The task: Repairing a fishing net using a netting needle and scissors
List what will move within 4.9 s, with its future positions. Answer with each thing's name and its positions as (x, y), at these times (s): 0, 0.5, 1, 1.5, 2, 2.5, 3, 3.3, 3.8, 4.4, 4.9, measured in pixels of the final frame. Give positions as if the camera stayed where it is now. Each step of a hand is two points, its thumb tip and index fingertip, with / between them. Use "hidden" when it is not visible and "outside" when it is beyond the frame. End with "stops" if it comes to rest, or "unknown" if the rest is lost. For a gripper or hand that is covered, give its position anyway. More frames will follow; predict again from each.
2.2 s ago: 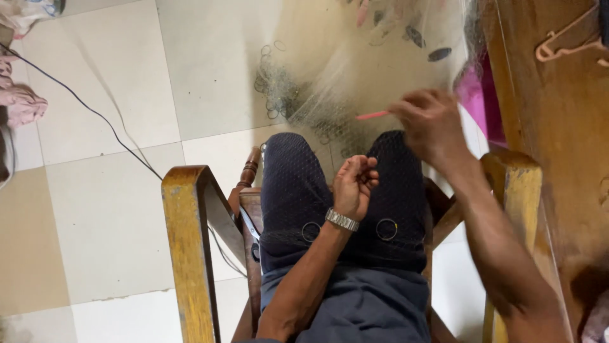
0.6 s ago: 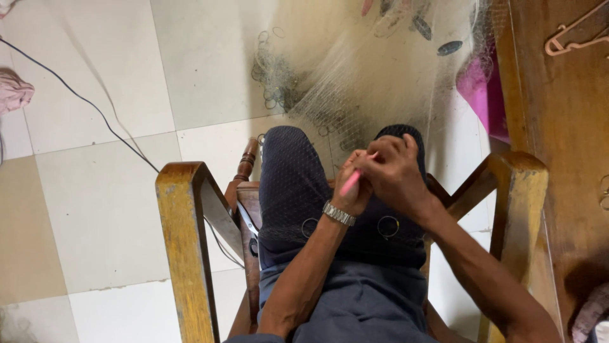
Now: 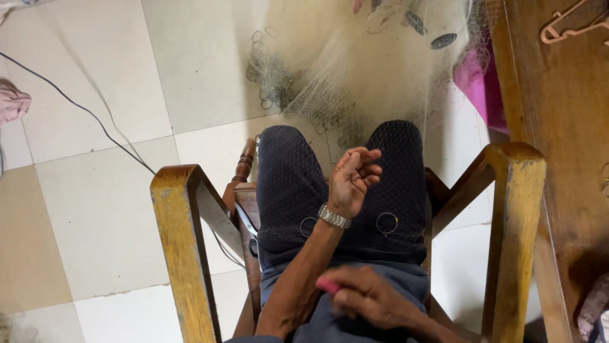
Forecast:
pink netting needle: (331, 286) (389, 191) (404, 187) (470, 182) (458, 236) (320, 271) (294, 270) (290, 275) (300, 269) (402, 115) (361, 153)
translucent fishing net: (356, 69) (354, 68) (348, 70) (353, 71) (345, 68) (339, 65) (356, 61) (360, 62) (348, 64) (344, 61) (342, 61)
left hand: (356, 155)/(364, 153) (354, 171)/(359, 161) (378, 224)/(371, 175) (375, 208)/(382, 208) (365, 211)/(369, 209) (361, 196)/(363, 177) (370, 156)/(357, 143) (371, 144)/(359, 140) (374, 161)/(375, 156) (382, 171)/(384, 169) (379, 175)/(387, 176)
right hand: (338, 293)/(323, 284) (390, 199)/(378, 178) (397, 193)/(401, 180) (463, 185)/(467, 172) (443, 248)/(435, 225) (322, 275)/(312, 274) (300, 272)/(287, 269) (299, 277)/(287, 275) (313, 263)/(299, 256) (402, 124)/(393, 123) (365, 150)/(353, 146)

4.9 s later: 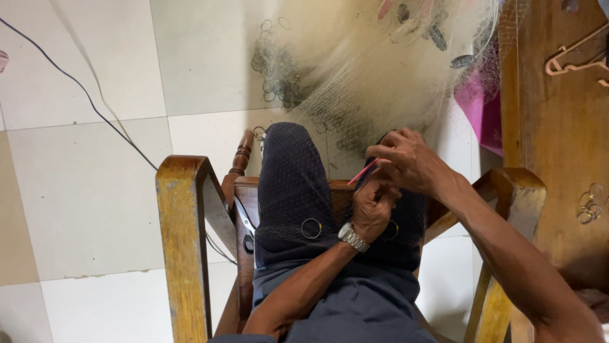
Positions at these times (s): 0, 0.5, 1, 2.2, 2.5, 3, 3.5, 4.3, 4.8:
pink netting needle: (373, 163) (266, 254) (242, 292) (226, 297) (228, 288) (410, 136) (411, 171) (403, 167) (376, 159)
left hand: (389, 187)/(397, 189) (370, 168)/(371, 169) (364, 168)/(365, 170) (369, 165)/(369, 170) (370, 167)/(371, 173) (372, 165)/(374, 168) (371, 167)/(373, 171) (372, 168)/(375, 169) (372, 164)/(373, 165)
right hand: (378, 161)/(367, 154) (276, 251)/(269, 245) (254, 277)/(246, 282) (241, 281)/(231, 287) (238, 271)/(236, 276) (412, 140)/(408, 140) (414, 174)/(407, 169) (412, 168)/(400, 164) (383, 163)/(375, 153)

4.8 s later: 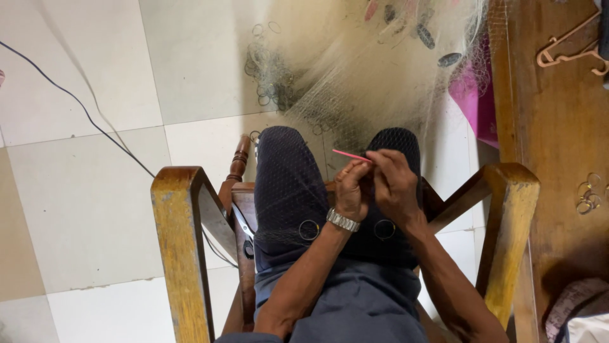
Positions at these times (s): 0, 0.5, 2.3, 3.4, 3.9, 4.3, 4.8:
pink netting needle: (369, 160) (347, 150) (413, 131) (378, 163) (378, 156) (375, 160) (330, 274)
left hand: (367, 164)/(368, 165) (374, 169)/(377, 171) (364, 169)/(377, 177) (361, 160)/(372, 166) stops
right hand: (376, 164)/(368, 154) (332, 160)/(339, 159) (397, 133)/(394, 136) (372, 170)/(366, 165) (349, 187)/(347, 185) (356, 174)/(353, 174) (318, 282)/(305, 285)

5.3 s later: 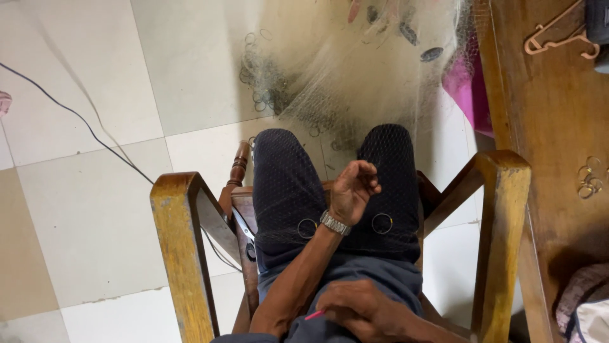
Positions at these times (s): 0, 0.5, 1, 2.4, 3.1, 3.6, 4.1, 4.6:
pink netting needle: (328, 309) (287, 317) (237, 317) (356, 149) (368, 155) (369, 156) (365, 154) (363, 156)
left hand: (356, 164)/(367, 168) (347, 168)/(358, 175) (361, 177)/(359, 165) (326, 165)/(332, 159) (333, 165)/(338, 162) (323, 165)/(330, 162) (328, 166)/(335, 164) (343, 171)/(352, 164)
right hand: (322, 313)/(318, 312) (282, 321)/(287, 325) (261, 303)/(232, 311) (342, 150)/(342, 149) (351, 158)/(350, 162) stops

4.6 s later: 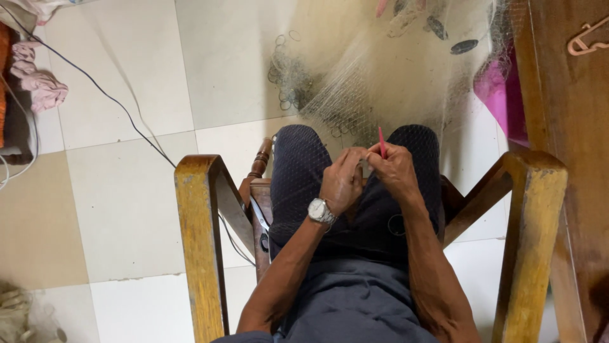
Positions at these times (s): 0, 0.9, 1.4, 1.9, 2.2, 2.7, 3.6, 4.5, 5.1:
pink netting needle: (383, 151) (386, 170) (351, 157) (290, 299) (279, 322) (276, 332) (283, 333) (289, 331) (301, 299)
left hand: (361, 164)/(370, 156) (350, 160)/(356, 157) (347, 163)/(345, 154) (357, 169)/(357, 157) (358, 169)/(360, 155) (364, 171)/(366, 152) (359, 168)/(370, 154) (359, 160)/(362, 155) (354, 154)/(354, 152)
right hand: (369, 157)/(366, 159) (388, 174)/(384, 167) (355, 160)/(355, 161) (300, 286)/(284, 286) (286, 305)/(275, 309) (281, 318)/(270, 319) (288, 320)/(276, 320) (295, 318)/(282, 318) (311, 297)/(295, 291)

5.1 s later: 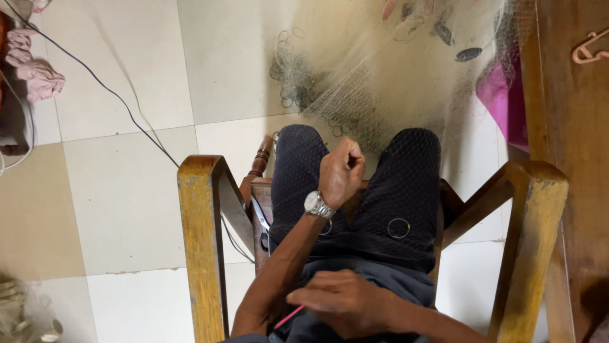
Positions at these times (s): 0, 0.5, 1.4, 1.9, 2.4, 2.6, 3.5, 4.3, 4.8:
pink netting needle: (301, 307) (324, 289) (399, 124) (382, 124) (368, 156) (367, 164) (322, 288) (357, 292) (402, 185)
translucent fishing net: (381, 73) (378, 67) (376, 59) (379, 59) (378, 59) (380, 60) (383, 67) stops
left hand: (356, 160)/(356, 159) (358, 156)/(356, 159) (360, 156)/(353, 159) (361, 155)/(351, 155) (358, 157)/(346, 154) (361, 154)/(346, 152) (366, 173)/(348, 175) (370, 188)/(358, 189) (361, 168)/(360, 175)
right hand: (310, 305)/(295, 299) (329, 292)/(315, 287) (393, 130)/(383, 132) (377, 140)/(375, 145) (364, 168)/(356, 166) (362, 175)/(361, 177) (329, 293)/(309, 301) (360, 295)/(333, 306) (402, 188)/(401, 181)

